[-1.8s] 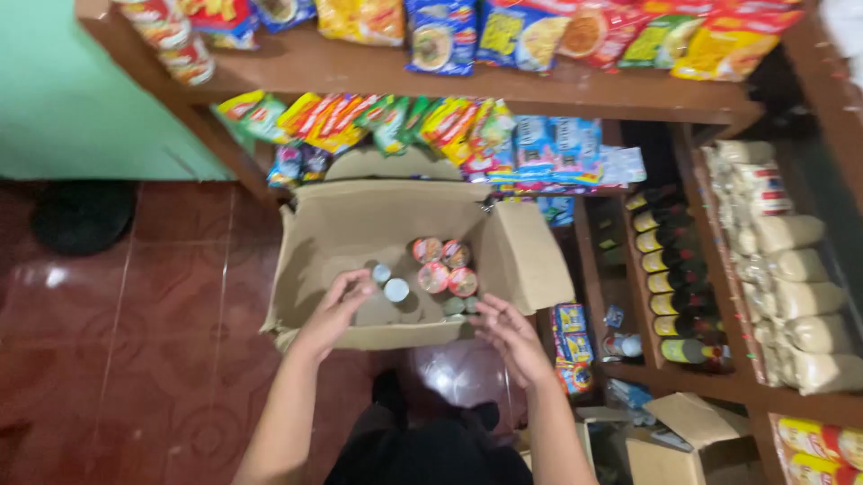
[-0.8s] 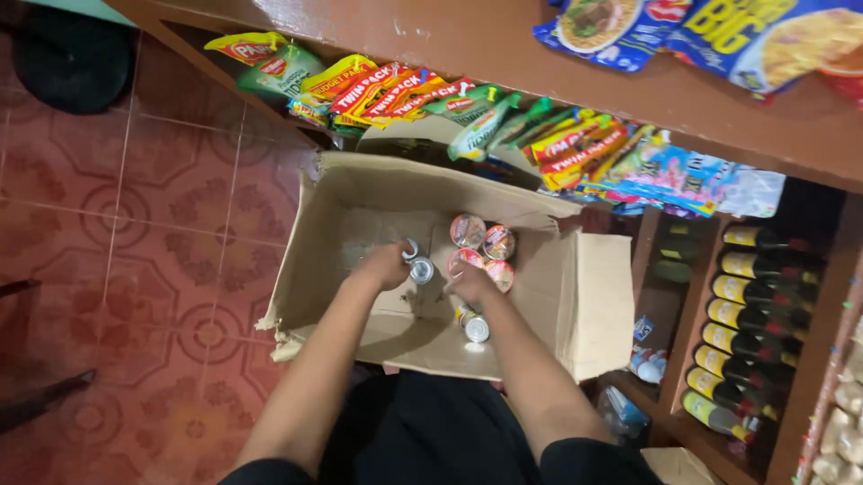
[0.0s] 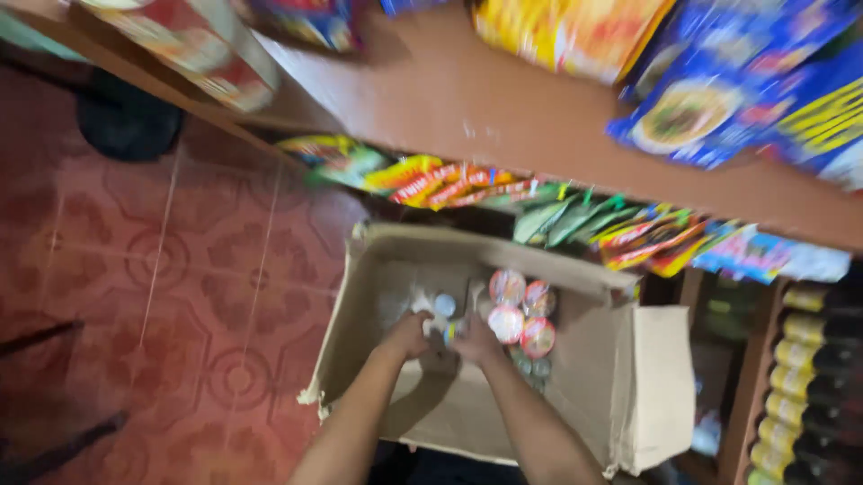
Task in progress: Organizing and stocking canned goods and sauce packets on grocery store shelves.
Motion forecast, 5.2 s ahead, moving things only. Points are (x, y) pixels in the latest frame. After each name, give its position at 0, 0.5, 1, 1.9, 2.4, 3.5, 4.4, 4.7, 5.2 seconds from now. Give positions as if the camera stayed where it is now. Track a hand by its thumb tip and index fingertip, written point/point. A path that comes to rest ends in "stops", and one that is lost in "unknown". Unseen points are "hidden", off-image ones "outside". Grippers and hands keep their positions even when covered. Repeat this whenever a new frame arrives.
blue and yellow can: (442, 331) (443, 305) (404, 300) (310, 55) stops
yellow and red can: hidden hidden hidden hidden hidden hidden (511, 371) (525, 380) (487, 375)
yellow and red can: (508, 405) (508, 405) (508, 405) (508, 405) (508, 405) (493, 396) (444, 343) (456, 353) (456, 353)
left hand: (433, 344)/(431, 316) (440, 341)/(445, 283) (379, 336)/(378, 249) (324, 160)/(274, 84) (409, 303)/(397, 275) (493, 385)/(486, 386) (449, 356)/(450, 344) (450, 354)/(439, 347) (469, 399)/(482, 358)
right hand: (452, 342)/(468, 316) (462, 320)/(474, 285) (394, 340)/(421, 262) (295, 103)/(330, 30) (462, 327)/(449, 283) (517, 398)/(519, 389) (496, 380)/(502, 384) (493, 386)/(494, 395) (501, 363)/(497, 382)

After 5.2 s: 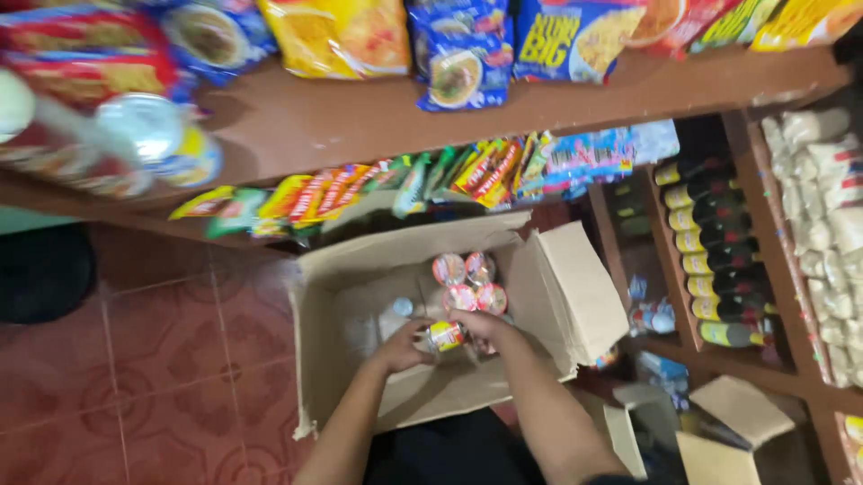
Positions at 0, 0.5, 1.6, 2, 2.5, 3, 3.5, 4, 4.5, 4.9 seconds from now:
yellow and red can: (444, 335) (387, 337) (379, 345) (355, 326) (254, 322) (156, 274) (105, 220) (60, 142) (64, 141) (59, 132)
yellow and red can: (438, 346) (438, 346) (409, 320) (368, 290) (262, 271) (147, 211) (74, 151) (7, 65) (9, 58) (4, 53)
left hand: (436, 361)/(435, 324) (399, 353)/(388, 332) (384, 375)/(382, 322) (378, 355)/(353, 315) (282, 344)/(207, 298) (166, 302)/(66, 253) (88, 240)/outside (72, 205)/outside (78, 204)/outside (79, 198)/outside
right hand: (449, 320)/(455, 337) (425, 316)/(430, 334) (417, 320)/(407, 293) (348, 346)/(357, 290) (224, 363)/(217, 270) (102, 314)/(112, 241) (43, 260)/(48, 170) outside (1, 143)/outside (11, 137)/outside

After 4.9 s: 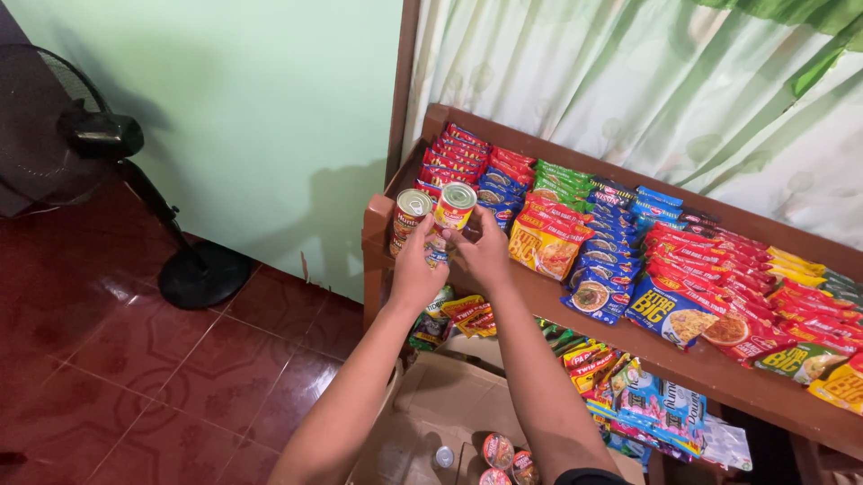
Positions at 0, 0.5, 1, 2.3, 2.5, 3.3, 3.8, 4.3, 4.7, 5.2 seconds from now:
green Fresca tuna can: (444, 458) (444, 458) (444, 458) (444, 458) (445, 463) (451, 482) (450, 483) (456, 479) (449, 484) outside
left hand: (442, 262)/(427, 214) (441, 263)/(428, 213) (443, 344)/(443, 340) outside/(491, 468) (473, 484)/(482, 449) outside/(477, 481) outside (463, 482)/(472, 478) outside/(461, 483) outside/(471, 482)
right hand: (445, 232)/(463, 205) (444, 231)/(463, 204) (465, 372)/(457, 345) outside outside outside outside outside outside outside

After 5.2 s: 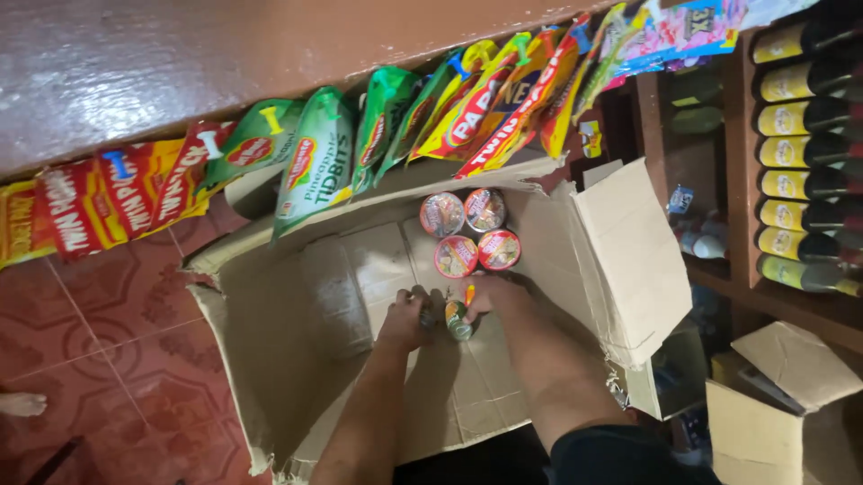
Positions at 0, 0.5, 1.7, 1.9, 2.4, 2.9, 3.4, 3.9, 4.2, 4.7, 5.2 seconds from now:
green Fresca tuna can: (423, 313) (447, 330) (432, 392) (409, 395) outside outside outside hidden hidden outside outside
green Fresca tuna can: (458, 321) (458, 321) (474, 350) (482, 360) (460, 428) (423, 473) (383, 482) (278, 401) (73, 283) outside outside
red and yellow karne norte can: (469, 292) (466, 293) (484, 349) (484, 349) (484, 349) (484, 349) hidden hidden hidden hidden hidden
left hand: (429, 342)/(427, 304) (445, 347)/(445, 308) (439, 351)/(439, 309) (415, 332)/(419, 331) (429, 447)/(405, 378) outside/(390, 435) unknown
right hand: (469, 325)/(461, 294) (478, 316)/(456, 295) (467, 372)/(464, 305) (457, 405)/(465, 314) outside/(441, 388) outside/(382, 434) outside/(312, 457) outside/(152, 368) outside outside outside

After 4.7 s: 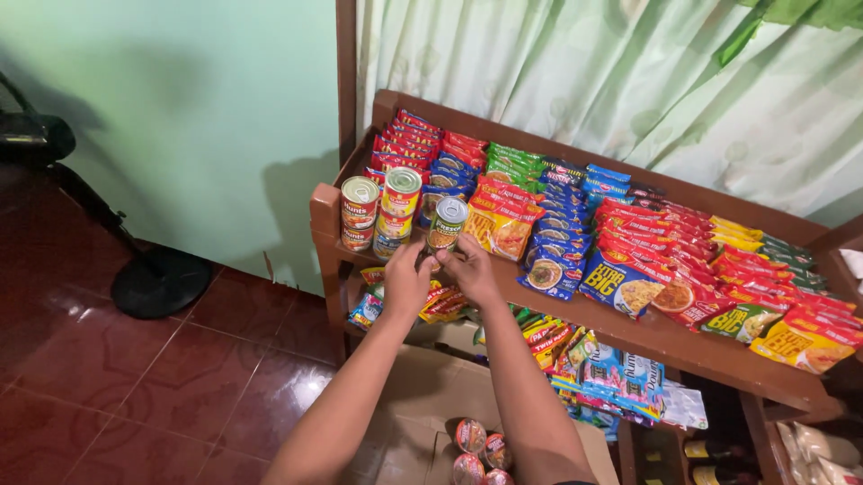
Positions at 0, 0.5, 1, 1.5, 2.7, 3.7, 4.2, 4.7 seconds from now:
green Fresca tuna can: (438, 260) (432, 248) (431, 241) (444, 252) stops
green 555 sardines can: hidden hidden hidden hidden outside (506, 430) (526, 398) (533, 405)
red and yellow karne norte can: hidden hidden hidden hidden outside (527, 460) (534, 463) (526, 466)
left hand: (431, 258)/(424, 239) (418, 265)/(417, 247) (422, 273)/(420, 260) (448, 391)/(467, 399) outside (494, 412)/(512, 415) (530, 372)/(542, 384) (547, 367)/(550, 382)
right hand: (438, 252)/(438, 239) (430, 245)/(431, 232) (433, 256)/(451, 232) (456, 409)/(461, 388) outside (525, 478)/(534, 448) (563, 449)/(531, 425) (559, 433)/(510, 429)

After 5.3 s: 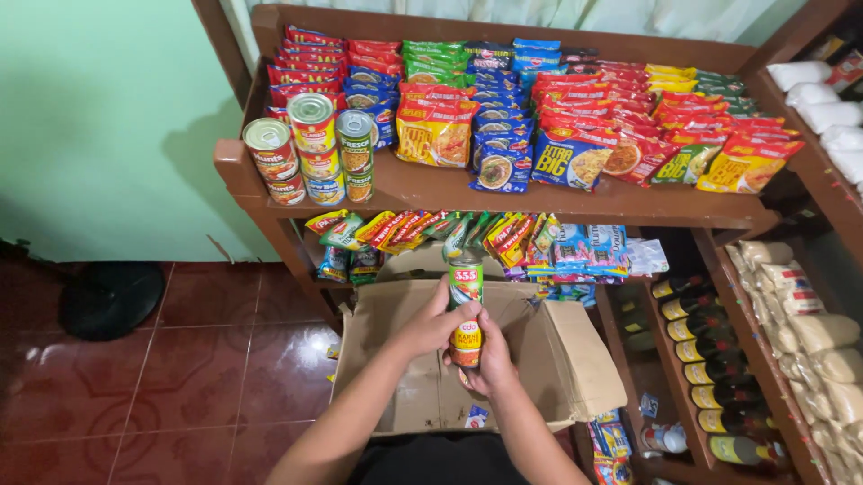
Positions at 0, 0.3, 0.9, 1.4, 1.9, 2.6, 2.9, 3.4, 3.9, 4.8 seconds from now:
green 555 sardines can: (465, 284) (453, 275) (432, 179) (398, 136) stops
red and yellow karne norte can: (467, 341) (454, 329) (429, 211) (398, 173) (392, 182) stops
round tub with red printed lid: (467, 333) (467, 333) (467, 333) (467, 333) (467, 333) (467, 333) (467, 333) (467, 333) (477, 329) (472, 305)
left hand: (476, 305)/(469, 281) (462, 301)/(448, 271) (423, 212)/(410, 175) (397, 181)/(381, 151) (399, 193)/(381, 164) (404, 239)/(397, 226) (432, 293)/(435, 301) (466, 341)/(458, 347) (472, 338)/(471, 344) (446, 317)/(449, 316)
right hand: (484, 313)/(453, 325) (471, 300)/(453, 295) (426, 207)/(421, 187) (405, 167)/(405, 160) (401, 171)/(399, 150) (448, 182)/(448, 166) (522, 279)/(505, 283) (498, 344)/(497, 348) (504, 338)/(502, 352) (507, 329)/(512, 334)

